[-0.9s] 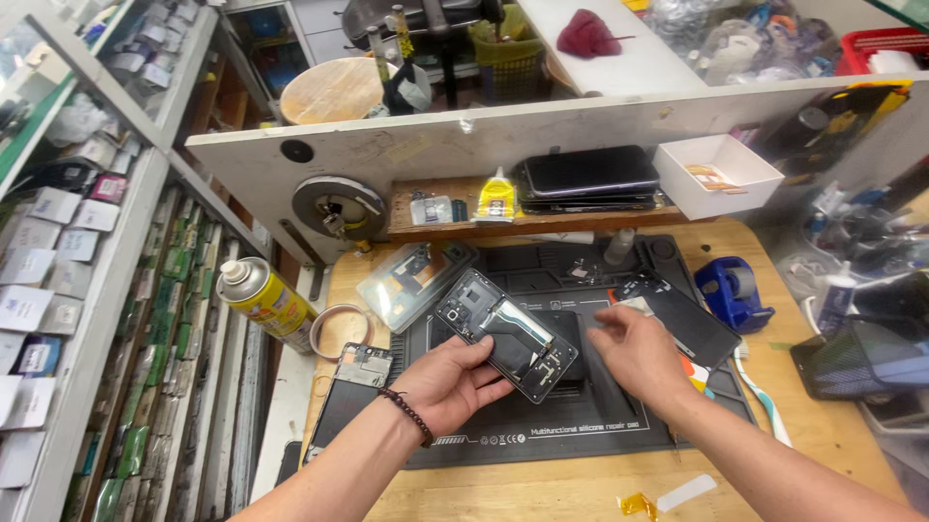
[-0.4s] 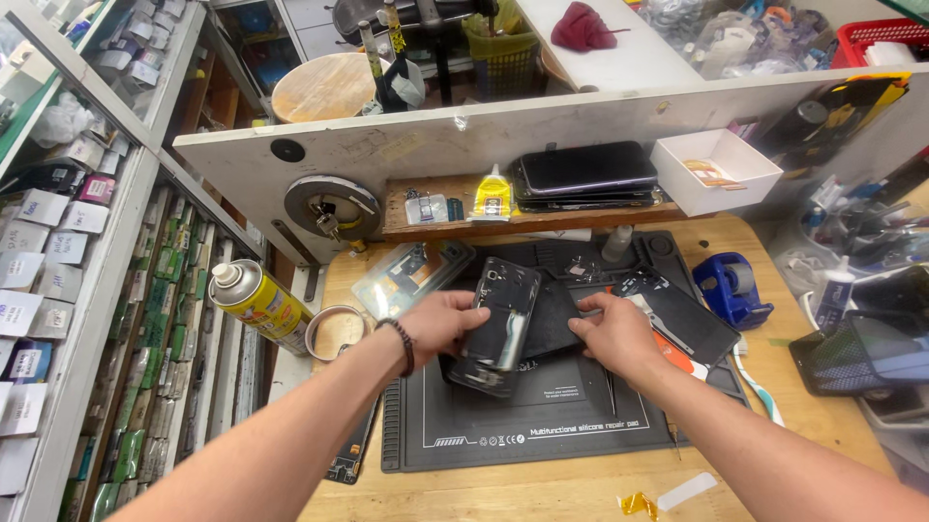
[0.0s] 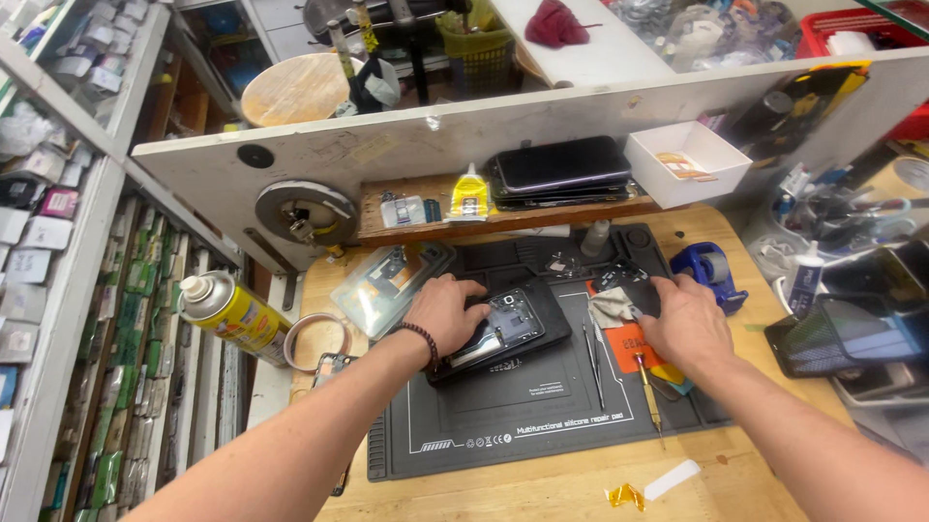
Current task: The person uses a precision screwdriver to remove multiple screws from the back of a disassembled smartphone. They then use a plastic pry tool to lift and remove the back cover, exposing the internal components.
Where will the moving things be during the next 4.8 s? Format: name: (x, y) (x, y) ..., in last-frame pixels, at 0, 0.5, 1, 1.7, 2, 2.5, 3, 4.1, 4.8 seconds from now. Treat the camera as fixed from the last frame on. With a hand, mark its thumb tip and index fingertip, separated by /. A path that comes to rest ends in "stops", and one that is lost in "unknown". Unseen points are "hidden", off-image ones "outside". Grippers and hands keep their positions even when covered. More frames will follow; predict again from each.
opened smartphone body: (491, 328) (503, 312) (463, 314) (395, 319) stops
black phone back cover: (642, 293) (668, 291) (544, 316) (535, 342) (513, 326) (370, 368) (166, 391) (128, 393) (45, 374)
small white wiping cloth: (613, 306) (613, 306) (613, 306) (613, 306) (601, 313) (447, 286) (136, 270) hidden hidden
left hand: (487, 311)/(482, 292) (514, 334)/(491, 281) (516, 324)/(514, 318) (522, 319)/(525, 334) (483, 309)/(491, 313) (352, 332)/(365, 325) (43, 374)/(158, 342) (41, 369)/(130, 321) outside/(30, 326)
right hand: (640, 316)/(655, 277) (681, 276)/(687, 254) (571, 304)/(555, 298) (557, 332)/(547, 322) (596, 293)/(595, 285) (468, 288)/(461, 272) (163, 270)/(152, 252) (67, 371)/(69, 362) (93, 423)/(87, 421)

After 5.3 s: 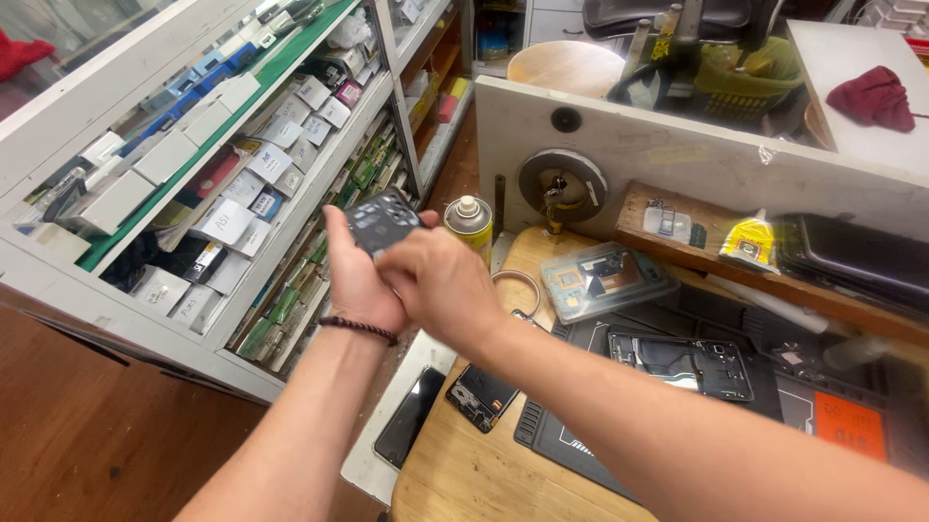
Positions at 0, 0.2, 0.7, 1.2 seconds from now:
black phone back cover: (383, 228) (369, 246) (390, 232) (402, 246)
small white wiping cloth: hidden (439, 297) (441, 278) (439, 310)
left hand: (322, 205)/(402, 203) (280, 210)/(372, 194) (350, 211)/(415, 211) (365, 230)/(426, 227)
right hand: (387, 271)/(380, 268) (433, 333)/(432, 329) (455, 271)/(456, 265) (442, 319)/(441, 308)

